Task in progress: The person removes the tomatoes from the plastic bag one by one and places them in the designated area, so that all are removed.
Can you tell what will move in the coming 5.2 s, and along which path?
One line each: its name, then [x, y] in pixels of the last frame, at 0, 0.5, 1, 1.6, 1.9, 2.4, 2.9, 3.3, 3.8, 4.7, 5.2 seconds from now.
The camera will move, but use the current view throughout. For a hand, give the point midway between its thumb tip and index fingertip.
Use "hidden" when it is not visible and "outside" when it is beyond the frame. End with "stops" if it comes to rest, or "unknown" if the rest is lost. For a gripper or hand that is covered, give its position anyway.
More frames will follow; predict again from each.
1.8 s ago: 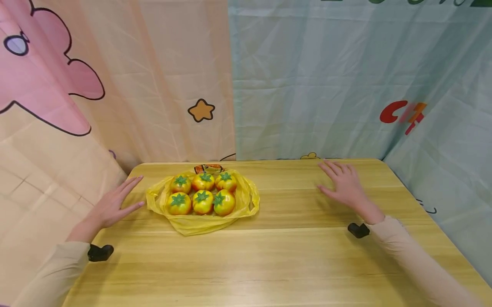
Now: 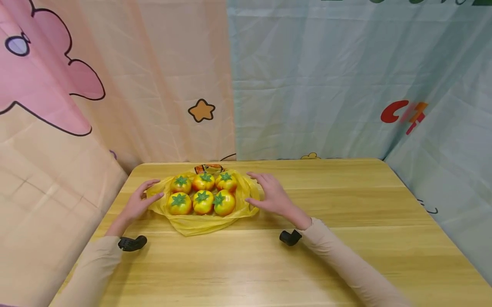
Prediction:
yellow-red tomato: [224, 203] [224, 203] [224, 203] [224, 203] [224, 203] [224, 203] [224, 203] [224, 203] [227, 201] [241, 192] [254, 185]
right hand: [245, 187] [234, 190] [226, 194] [223, 198] [222, 200] [220, 203] [221, 204] [221, 203] [224, 202] [238, 192] [252, 185]

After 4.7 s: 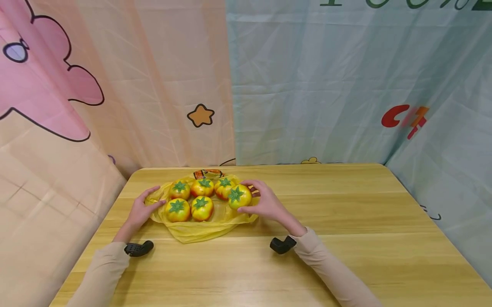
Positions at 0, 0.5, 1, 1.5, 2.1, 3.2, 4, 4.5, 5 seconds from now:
yellow-red tomato: [240, 197] [253, 190] [266, 186] [271, 184] stops
right hand: [237, 198] [252, 190] [264, 186] [270, 184] [271, 183] [275, 183] [271, 179] [255, 180] [237, 182]

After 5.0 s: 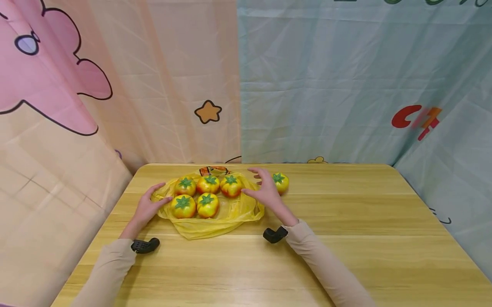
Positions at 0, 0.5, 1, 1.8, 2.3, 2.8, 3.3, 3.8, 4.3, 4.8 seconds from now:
right hand: [243, 180] [234, 181] [230, 184] [230, 185] [229, 186] [229, 188] [228, 188] [229, 189] [230, 190] [238, 187]

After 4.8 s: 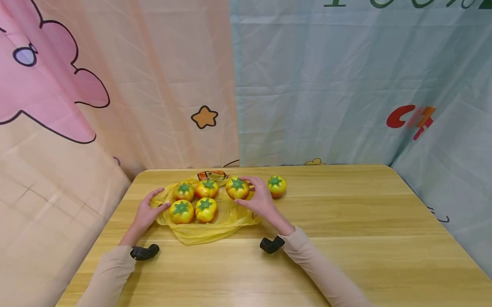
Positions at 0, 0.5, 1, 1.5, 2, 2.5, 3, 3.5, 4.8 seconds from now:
yellow-red tomato: [238, 188] [247, 188] [260, 186] [276, 188] [291, 185] [296, 183] [299, 185] stops
right hand: [235, 191] [245, 190] [258, 188] [275, 190] [291, 186] [297, 183] [299, 185] stops

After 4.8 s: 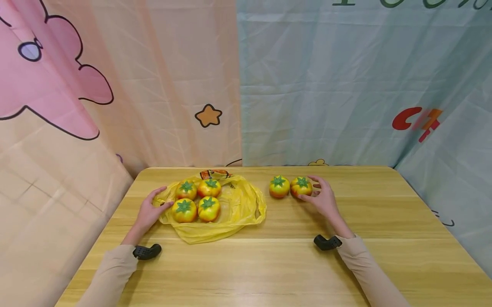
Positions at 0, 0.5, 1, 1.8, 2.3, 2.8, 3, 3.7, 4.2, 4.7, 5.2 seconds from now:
right hand: [304, 186] [302, 183] [291, 181] [255, 182] [236, 190] [224, 195] [219, 197] [211, 204] [206, 207] stops

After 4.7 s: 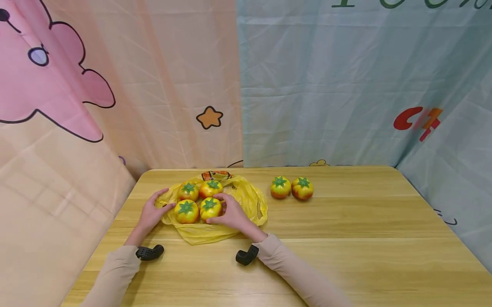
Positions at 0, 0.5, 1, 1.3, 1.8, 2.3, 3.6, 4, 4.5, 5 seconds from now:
yellow-red tomato: [211, 209] [212, 208] [218, 205] [225, 202] [240, 198] [257, 194] [302, 179] [315, 178] [328, 182] [328, 186]
right hand: [207, 210] [209, 208] [215, 205] [221, 202] [237, 199] [254, 195] [302, 180] [314, 178] [327, 181] [327, 184]

